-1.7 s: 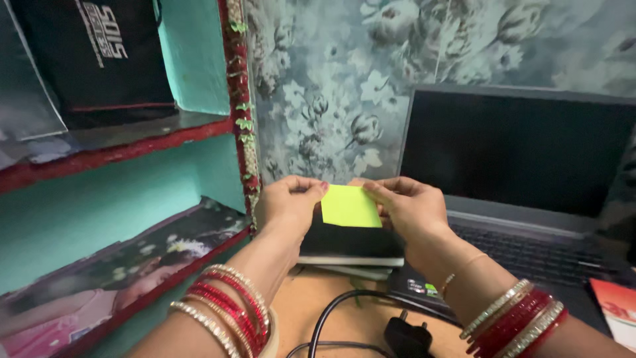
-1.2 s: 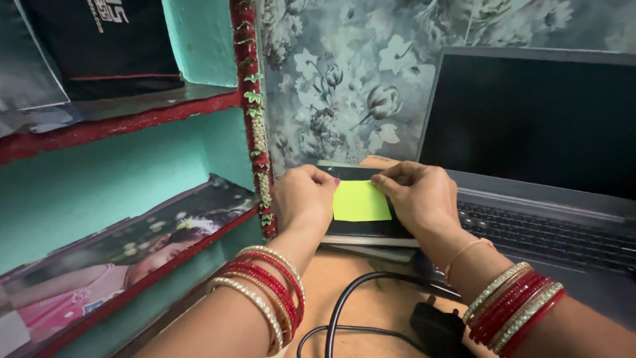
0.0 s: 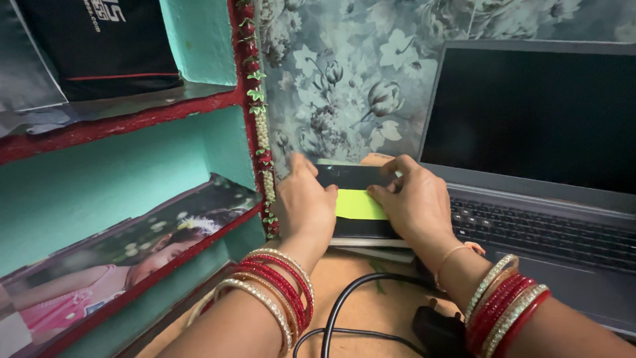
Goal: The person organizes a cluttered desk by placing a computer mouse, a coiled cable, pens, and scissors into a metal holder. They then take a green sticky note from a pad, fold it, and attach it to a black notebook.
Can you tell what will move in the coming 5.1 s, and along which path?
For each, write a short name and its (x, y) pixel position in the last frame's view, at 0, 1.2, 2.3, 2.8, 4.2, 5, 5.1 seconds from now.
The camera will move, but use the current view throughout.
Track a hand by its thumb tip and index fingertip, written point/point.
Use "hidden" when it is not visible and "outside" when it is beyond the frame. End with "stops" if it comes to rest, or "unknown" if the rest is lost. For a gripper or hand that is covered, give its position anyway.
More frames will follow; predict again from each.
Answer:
green sticky note: (360, 204) (354, 211) (397, 187) (421, 172) (477, 164) (431, 179) (420, 183)
black notebook: (362, 205) (359, 218) (418, 170) (461, 142) (572, 127) (486, 155) (470, 164)
left hand: (332, 185)/(313, 173) (340, 220)/(331, 221) (363, 197)/(342, 176) (413, 198)/(355, 152) (493, 155)/(403, 116) (431, 202)/(373, 160) (427, 201)/(367, 160)
right hand: (371, 190)/(386, 176) (425, 242)/(380, 215) (410, 197)/(474, 176) (449, 183)/(486, 162) (563, 117)/(561, 153) (458, 192)/(509, 167) (461, 199)/(501, 168)

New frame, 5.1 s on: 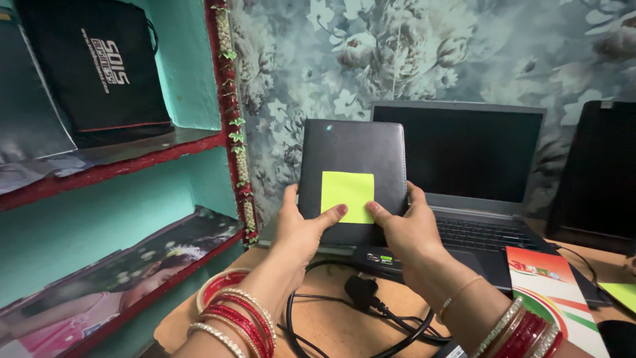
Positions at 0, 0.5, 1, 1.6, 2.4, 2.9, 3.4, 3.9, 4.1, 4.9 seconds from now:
green sticky note: (347, 197) (357, 211) (356, 208) (351, 228) (350, 229) (341, 217) (315, 207) (313, 215) stops
black notebook: (353, 181) (359, 189) (355, 191) (352, 213) (351, 211) (342, 204) (321, 206) (319, 215) (319, 218) (313, 219)
left hand: (347, 207)/(314, 184) (354, 181)/(296, 175) (328, 175)/(306, 183) (347, 205)/(303, 201) (344, 203)/(301, 196) (321, 196)/(291, 191) (295, 199)/(277, 186) (292, 209)/(284, 205) (294, 212)/(285, 208) (533, 251)/(533, 244)
right hand: (369, 205)/(400, 186) (365, 184)/(418, 206) (399, 179)/(405, 200) (370, 207)/(396, 221) (382, 199)/(396, 215) (369, 212)/(366, 209) (348, 222)/(356, 211) (340, 224)/(349, 215) (345, 225)/(350, 217) (532, 245)/(531, 235)

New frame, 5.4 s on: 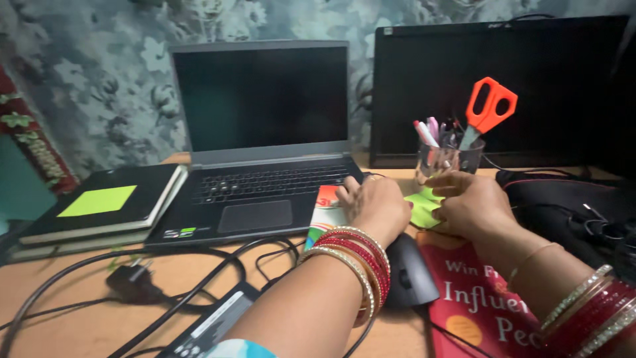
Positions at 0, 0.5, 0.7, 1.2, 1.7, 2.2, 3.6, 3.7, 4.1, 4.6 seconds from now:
green sticky note: (423, 208) (431, 209) (430, 208) (422, 184) (473, 109) (480, 110) (476, 119) (477, 118) (475, 120) (469, 121)
left hand: (410, 203)/(388, 197) (424, 227)/(389, 201) (425, 226)/(393, 204) (404, 187)/(389, 178) (428, 129)/(431, 115) (431, 129)/(435, 114) (441, 145)/(438, 134) (440, 146)/(439, 133) (442, 152)/(437, 142) (441, 150)/(437, 138)
right hand: (444, 213)/(431, 186) (426, 221)/(433, 193) (432, 227)/(437, 193) (457, 194)/(450, 179) (505, 120)/(505, 113) (510, 126)/(509, 116) (499, 130)/(497, 123) (500, 128)/(497, 123) (494, 131)/(495, 122) (493, 140)/(495, 129)

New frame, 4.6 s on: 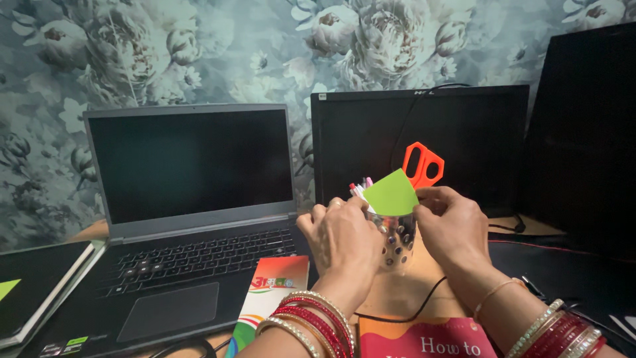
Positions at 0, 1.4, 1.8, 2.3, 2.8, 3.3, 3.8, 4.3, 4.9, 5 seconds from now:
orange, white and green brochure: (264, 304) outside outside (132, 308) (148, 308) (148, 276) (169, 162) outside outside outside
left hand: (370, 222)/(366, 209) (270, 327)/(210, 285) (250, 313)/(240, 302) (215, 257)/(214, 241) (234, 281)/(219, 249) (200, 227)/(215, 233) (201, 187)/(203, 173) (171, 17)/outside outside outside
right hand: (420, 208)/(422, 195) (306, 300)/(316, 299) (270, 309)/(291, 291) (251, 288)/(259, 273) (274, 262)/(279, 257) (286, 244)/(288, 244) (275, 179)/(275, 184) (239, 26)/(238, 29) outside outside

